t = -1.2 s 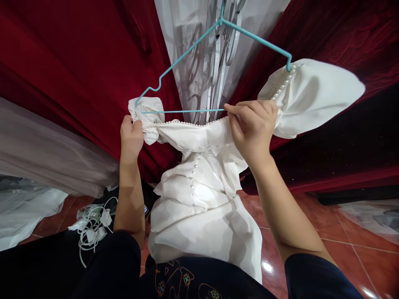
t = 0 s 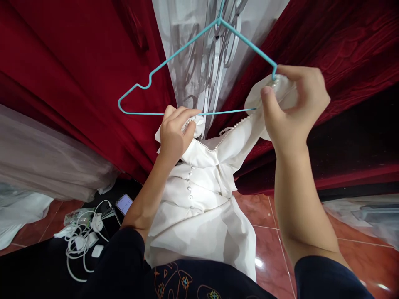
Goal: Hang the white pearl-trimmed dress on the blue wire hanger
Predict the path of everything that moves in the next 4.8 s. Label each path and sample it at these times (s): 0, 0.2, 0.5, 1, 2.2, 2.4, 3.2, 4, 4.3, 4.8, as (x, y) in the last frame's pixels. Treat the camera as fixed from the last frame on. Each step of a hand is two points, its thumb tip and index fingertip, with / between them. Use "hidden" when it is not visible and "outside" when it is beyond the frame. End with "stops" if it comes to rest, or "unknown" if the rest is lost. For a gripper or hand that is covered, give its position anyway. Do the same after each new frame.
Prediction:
blue wire hanger: (213, 73) (207, 72) (208, 75) (207, 75) (221, 74) (221, 73) (222, 72) (210, 73) stops
left hand: (190, 119)/(201, 115) (182, 118)/(192, 117) (183, 118)/(192, 119) (184, 119)/(187, 120) (111, 68)/(102, 89) (141, 51)/(130, 66) (199, 117)/(217, 118) (193, 119)/(210, 120) (195, 119)/(211, 120) (197, 119)/(213, 122)
right hand: (266, 92)/(275, 73) (278, 87)/(270, 83) (300, 90)/(300, 87) (289, 128)/(283, 123) (246, 116)/(238, 115) (245, 116)/(238, 116) (265, 128)/(263, 116) (302, 39)/(317, 12) (267, 91)/(277, 78) (270, 55)/(285, 73)

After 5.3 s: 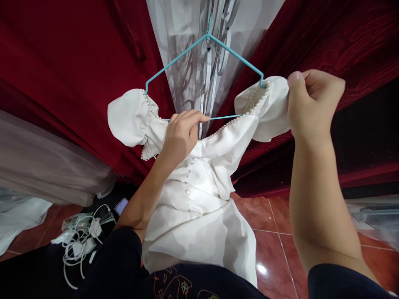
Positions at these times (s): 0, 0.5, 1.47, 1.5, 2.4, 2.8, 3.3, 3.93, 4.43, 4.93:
blue wire hanger: (206, 80) (210, 81) (205, 82) (205, 82) (206, 80) (210, 82) (216, 80) (218, 82) (216, 82) (215, 80)
left hand: (192, 123)/(207, 126) (196, 124)/(211, 125) (136, 118)/(140, 122) (143, 123)/(146, 125) (172, 125)/(185, 123) (175, 124)/(188, 122) (180, 125)/(193, 119) (104, 101)/(100, 101) (149, 81)/(152, 75) (201, 120)/(213, 123)
right hand: (293, 78)/(292, 96) (215, 125)/(210, 110) (210, 129)/(199, 123) (210, 128)/(199, 124) (294, 84)/(290, 73) (299, 122)/(296, 120) (239, 117)/(232, 119) (241, 118)/(233, 119) (242, 119)/(234, 121) (239, 132)/(231, 123)

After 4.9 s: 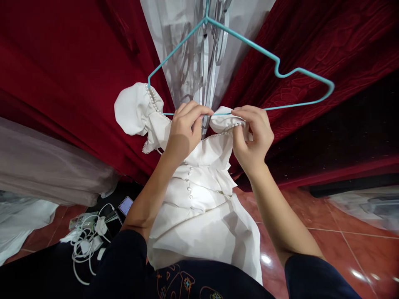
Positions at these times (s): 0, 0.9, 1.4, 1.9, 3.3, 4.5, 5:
blue wire hanger: (212, 71) (202, 73) (200, 72) (201, 70) (213, 72) (206, 74) (203, 72)
left hand: (199, 116)/(212, 118) (188, 117)/(203, 122) (187, 118)/(202, 120) (186, 117)/(200, 119) (122, 95)/(124, 100) (172, 124)/(188, 117) (167, 122)/(185, 114)
right hand: (239, 126)/(231, 118) (303, 95)/(329, 81) (268, 49)/(281, 40) (233, 120)/(225, 111) (217, 121)/(209, 112) (263, 96)/(271, 61) (304, 90)/(300, 82)

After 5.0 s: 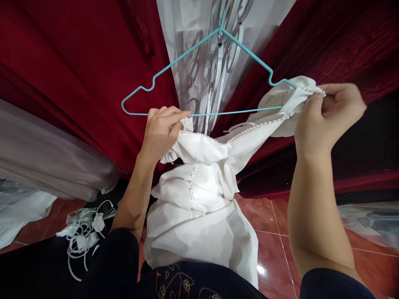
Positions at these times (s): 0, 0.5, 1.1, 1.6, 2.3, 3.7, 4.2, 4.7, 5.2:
blue wire hanger: (216, 76) (224, 77) (229, 77) (225, 77) (226, 79) (225, 77) (219, 78) (221, 78) (217, 79)
left hand: (176, 122)/(194, 115) (180, 124)/(198, 119) (162, 129)/(158, 119) unknown
right hand: (311, 101)/(307, 93) (332, 118)/(336, 113) (242, 119)/(233, 119) (237, 118)/(230, 117) (239, 120)/(232, 119) (316, 107)/(330, 85) (325, 79)/(322, 52) (304, 51)/(320, 21) (224, 127)/(218, 120)

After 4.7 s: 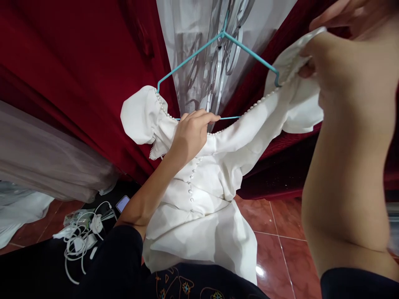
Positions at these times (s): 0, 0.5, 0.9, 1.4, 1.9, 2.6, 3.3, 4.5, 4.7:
blue wire hanger: (220, 79) (217, 80) (216, 79) (225, 78) (222, 77) (218, 77) (216, 76) (231, 77) (230, 77)
left hand: (201, 123)/(218, 122) (199, 124)/(215, 124) (170, 109)/(170, 99) (140, 97)/(150, 96) (143, 118)/(141, 120) (169, 116)/(183, 109) (171, 120)/(185, 118) (138, 123)/(135, 132) (123, 93)/(120, 101)
right hand: (303, 54)/(319, 24) (223, 128)/(217, 121) (223, 128)/(214, 119) (228, 118)/(222, 117) (226, 114)/(223, 113) (230, 128)/(218, 113) (304, 77)/(296, 70) (244, 118)/(236, 117) (245, 120)/(237, 119)

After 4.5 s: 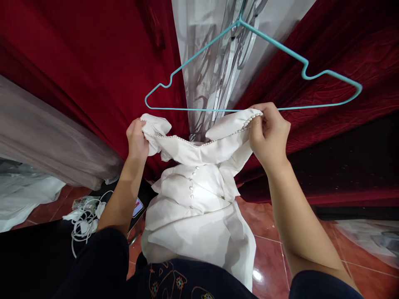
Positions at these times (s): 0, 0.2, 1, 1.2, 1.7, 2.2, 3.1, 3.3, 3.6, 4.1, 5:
blue wire hanger: (242, 71) (241, 71) (236, 71) (237, 72) (234, 69) (227, 71) (229, 71) (231, 72) (227, 70) (228, 70) (225, 71)
left hand: (144, 116)/(141, 125) (131, 85)/(128, 93) (156, 65)/(145, 48) (173, 67)/(169, 35) (203, 114)/(221, 112) (198, 119)/(217, 117) (197, 121)/(215, 118) (197, 116)/(214, 111) (167, 91)/(159, 72) (146, 108)/(151, 113) (183, 116)/(200, 111)
right hand: (253, 116)/(244, 114) (253, 118)/(245, 116) (249, 119)/(242, 117) (252, 120)/(244, 119) (272, 128)/(280, 98) (331, 103)/(342, 100) (224, 130)/(224, 117) (228, 129)/(226, 114) (224, 125)/(216, 114) (225, 126)/(220, 113) (300, 88)/(298, 74)

